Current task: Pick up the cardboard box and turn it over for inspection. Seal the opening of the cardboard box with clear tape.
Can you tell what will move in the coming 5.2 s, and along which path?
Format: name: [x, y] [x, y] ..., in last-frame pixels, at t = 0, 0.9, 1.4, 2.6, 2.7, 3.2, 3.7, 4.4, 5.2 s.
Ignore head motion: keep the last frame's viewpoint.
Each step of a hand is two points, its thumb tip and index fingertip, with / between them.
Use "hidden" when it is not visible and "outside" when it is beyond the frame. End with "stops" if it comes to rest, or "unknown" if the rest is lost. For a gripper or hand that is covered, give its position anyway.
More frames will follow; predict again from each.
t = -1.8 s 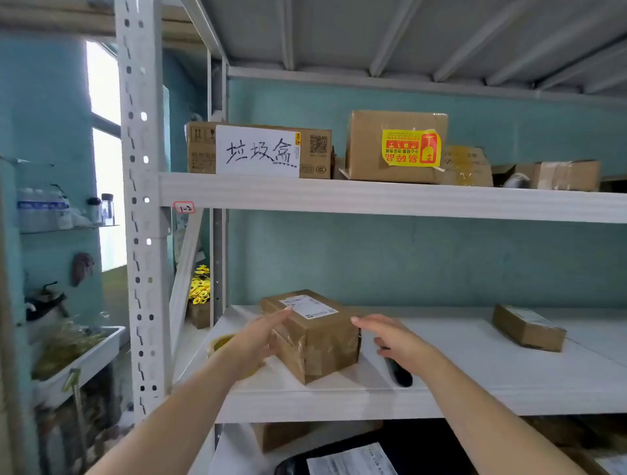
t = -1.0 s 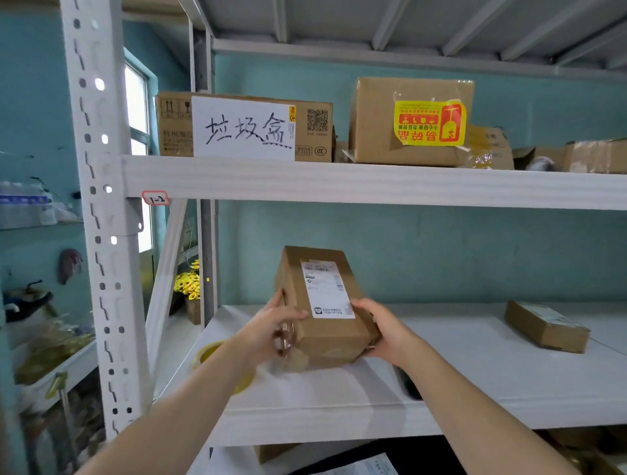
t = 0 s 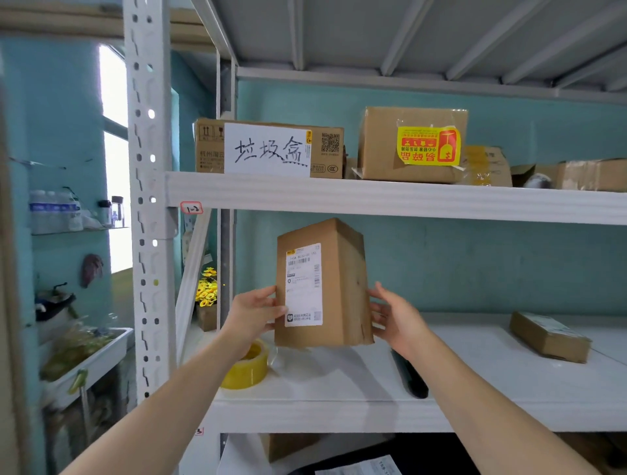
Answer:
cardboard box with white shipping label: [322, 285] [342, 298] [331, 290] [339, 350] stops
yellowish roll of clear tape: [242, 364] [242, 364] [242, 364] [242, 364] [242, 364] [242, 364] [245, 363] [265, 303] [260, 317]
left hand: [285, 311]/[285, 287] [315, 309]/[315, 293] [339, 310]/[308, 294] [294, 312]/[287, 335] [293, 311]/[285, 334] [292, 300]/[286, 329] [259, 368]/[253, 361] [266, 318]/[259, 328] [295, 280]/[284, 296]
right hand: [369, 286]/[361, 293] [370, 299]/[350, 308] [380, 304]/[362, 311] [389, 310]/[373, 338] [389, 308]/[375, 337] [383, 305]/[376, 344] [409, 301]/[406, 312] [304, 266]/[305, 289] [351, 269]/[339, 276]

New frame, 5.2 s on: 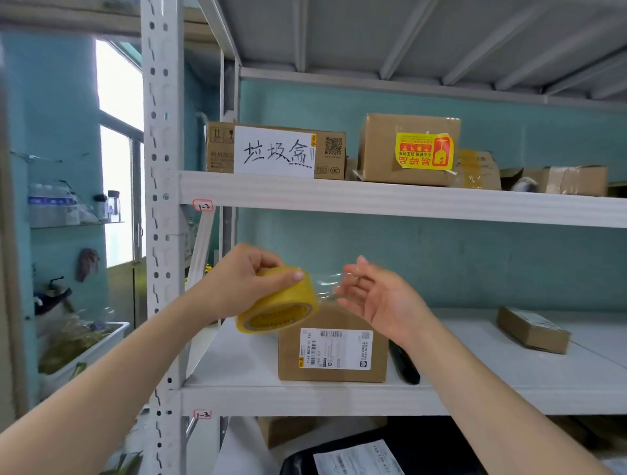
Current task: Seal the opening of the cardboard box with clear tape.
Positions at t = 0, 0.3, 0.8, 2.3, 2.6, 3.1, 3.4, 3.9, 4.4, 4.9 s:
yellowish roll of clear tape: [277, 303] [267, 293] [253, 295] [252, 360] [241, 334] [255, 292] [263, 295] [258, 299] [257, 289] [265, 270]
left hand: [303, 272]/[292, 287] [304, 273]/[289, 279] [293, 277]/[284, 277] [275, 309]/[256, 343] [258, 294]/[248, 322] [291, 265]/[255, 269] [291, 278]/[260, 279] [286, 286]/[257, 286] [290, 277]/[260, 275] [292, 265]/[263, 255]
right hand: [352, 264]/[342, 270] [346, 288]/[336, 270] [327, 293]/[322, 279] [374, 286]/[383, 294] [387, 286]/[395, 292] [398, 285]/[405, 286] [387, 290]/[396, 285] [379, 299]/[390, 292] [382, 300]/[390, 295] [376, 301]/[364, 299]

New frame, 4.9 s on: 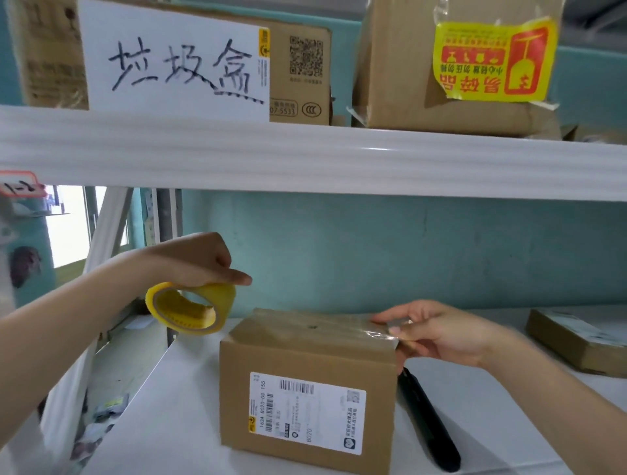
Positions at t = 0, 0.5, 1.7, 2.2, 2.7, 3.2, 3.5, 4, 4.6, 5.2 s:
cardboard box with white shipping label: [310, 392] [307, 391] [306, 391] [304, 418] [304, 418] [306, 414] [309, 416] [314, 419] [330, 417] [335, 359]
yellowish roll of clear tape: [190, 304] [195, 326] [177, 332] [146, 408] [147, 414] [149, 416] [156, 406] [165, 408] [162, 414] [109, 423]
left hand: [250, 280]/[201, 268] [252, 301]/[207, 291] [252, 293]/[202, 299] [216, 339]/[157, 356] [216, 340]/[160, 368] [219, 341]/[173, 367] [222, 337]/[171, 358] [229, 339]/[177, 362] [191, 349]/[184, 387] [177, 342]/[126, 375]
right hand: [387, 335]/[365, 328] [383, 331]/[362, 328] [387, 355]/[358, 337] [348, 317]/[329, 310] [205, 438]/[222, 328] [326, 315]/[329, 300] [375, 297]/[339, 323] [256, 382]/[262, 328] [262, 437]/[223, 337] [359, 328]/[334, 254]

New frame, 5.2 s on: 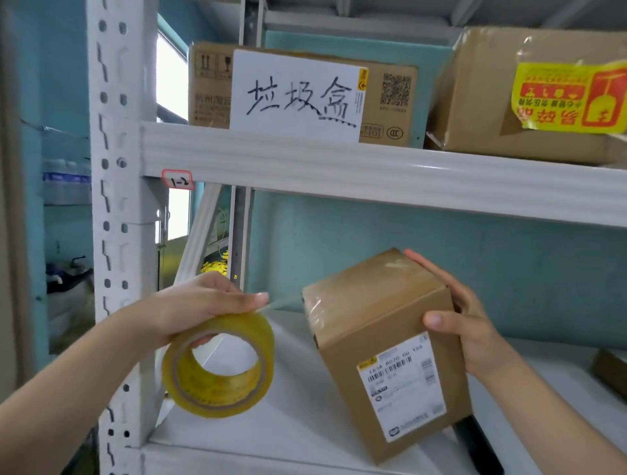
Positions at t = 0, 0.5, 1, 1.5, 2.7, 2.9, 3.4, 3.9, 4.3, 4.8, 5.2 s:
cardboard box with white shipping label: [390, 353] [408, 378] [421, 392] [418, 391] [380, 358] [381, 361] [387, 371] [394, 397] [393, 399] [395, 399] [399, 395]
yellowish roll of clear tape: [218, 363] [282, 360] [306, 368] [311, 378] [248, 332] [243, 333] [222, 342] [258, 381] [266, 384] [267, 389] [273, 394]
left hand: [272, 310]/[226, 332] [350, 314]/[292, 333] [372, 319]/[317, 345] [373, 320]/[330, 359] [295, 287]/[279, 300] [301, 292]/[252, 305] [297, 311]/[235, 304] [329, 344]/[269, 346] [332, 342]/[279, 355] [328, 341]/[282, 357] [330, 339]/[285, 358]
right hand: [420, 325]/[399, 258] [460, 358]/[439, 299] [391, 301]/[397, 313] [354, 326]/[347, 272] [421, 368]/[405, 276] [428, 373]/[419, 284] [446, 386]/[437, 303] [455, 418]/[446, 348] [359, 396]/[384, 350] [300, 378]/[311, 308] [374, 330]/[371, 304]

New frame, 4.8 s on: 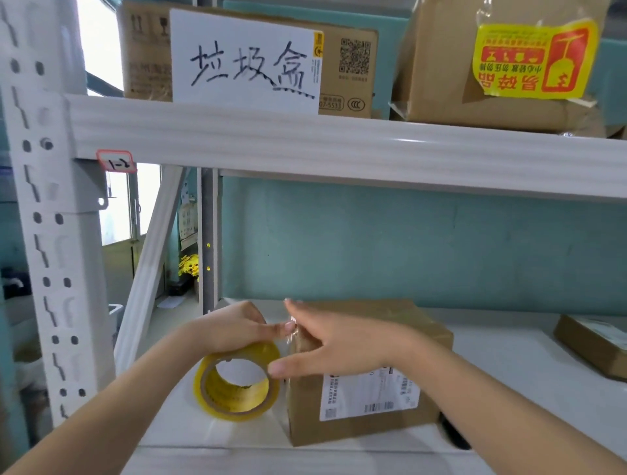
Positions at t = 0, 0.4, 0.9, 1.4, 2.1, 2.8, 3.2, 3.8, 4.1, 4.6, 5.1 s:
cardboard box with white shipping label: [367, 377] [374, 372] [379, 363] [357, 328] [361, 339] [375, 348] [384, 349] [396, 322] [353, 343] [370, 379] [379, 382]
yellowish roll of clear tape: [238, 379] [245, 384] [259, 374] [197, 335] [255, 324] [277, 315] [299, 311] [222, 329] [207, 361] [243, 355] [248, 361]
left hand: [299, 326]/[254, 346] [301, 324]/[257, 346] [249, 337]/[256, 356] [253, 282]/[204, 305] [304, 269]/[261, 293] [324, 261]/[306, 273] [326, 267]/[315, 296] [249, 279]/[227, 304] [262, 314]/[218, 335] [300, 313]/[255, 330] [305, 316]/[266, 333]
right hand: [268, 366]/[281, 294] [342, 312]/[343, 285] [329, 369]/[291, 281] [348, 328]/[331, 256] [373, 314]/[376, 266] [320, 333]/[328, 293] [366, 333]/[324, 255] [433, 312]/[400, 234] [409, 338]/[396, 270] [422, 383]/[410, 321] [278, 404]/[295, 306]

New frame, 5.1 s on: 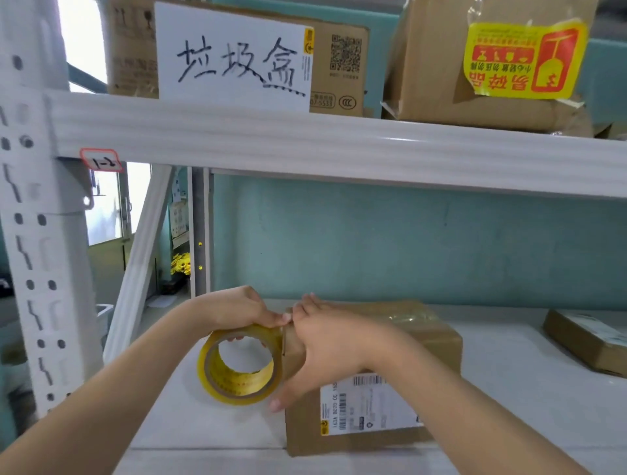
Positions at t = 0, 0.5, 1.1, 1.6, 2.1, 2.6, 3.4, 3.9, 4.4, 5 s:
cardboard box with white shipping label: [372, 380] [373, 374] [351, 371] stops
yellowish roll of clear tape: [240, 362] [215, 367] [209, 377] [206, 377] [205, 382] [190, 385] [175, 382] [177, 379] [141, 377] [173, 362]
black utility knife: [456, 412] [456, 412] [456, 412] [480, 431] [538, 352] [269, 333] [240, 346] [243, 356] [279, 303] [341, 320]
left hand: [297, 316]/[258, 334] [261, 326]/[226, 342] [256, 344]/[220, 346] [250, 343]/[249, 340] [242, 343]/[237, 343] [239, 333]/[228, 339] [230, 327]/[219, 332] [230, 324]/[217, 332] [200, 314]/[191, 320] [238, 298]/[227, 308]
right hand: [270, 406]/[287, 306] [297, 396]/[288, 298] [458, 306]/[452, 303] [440, 402]/[449, 401] [501, 352]/[496, 328] [293, 313]/[315, 316] [258, 322]/[272, 318] [265, 335]/[274, 329] [283, 278]/[293, 289] [329, 289]/[331, 283]

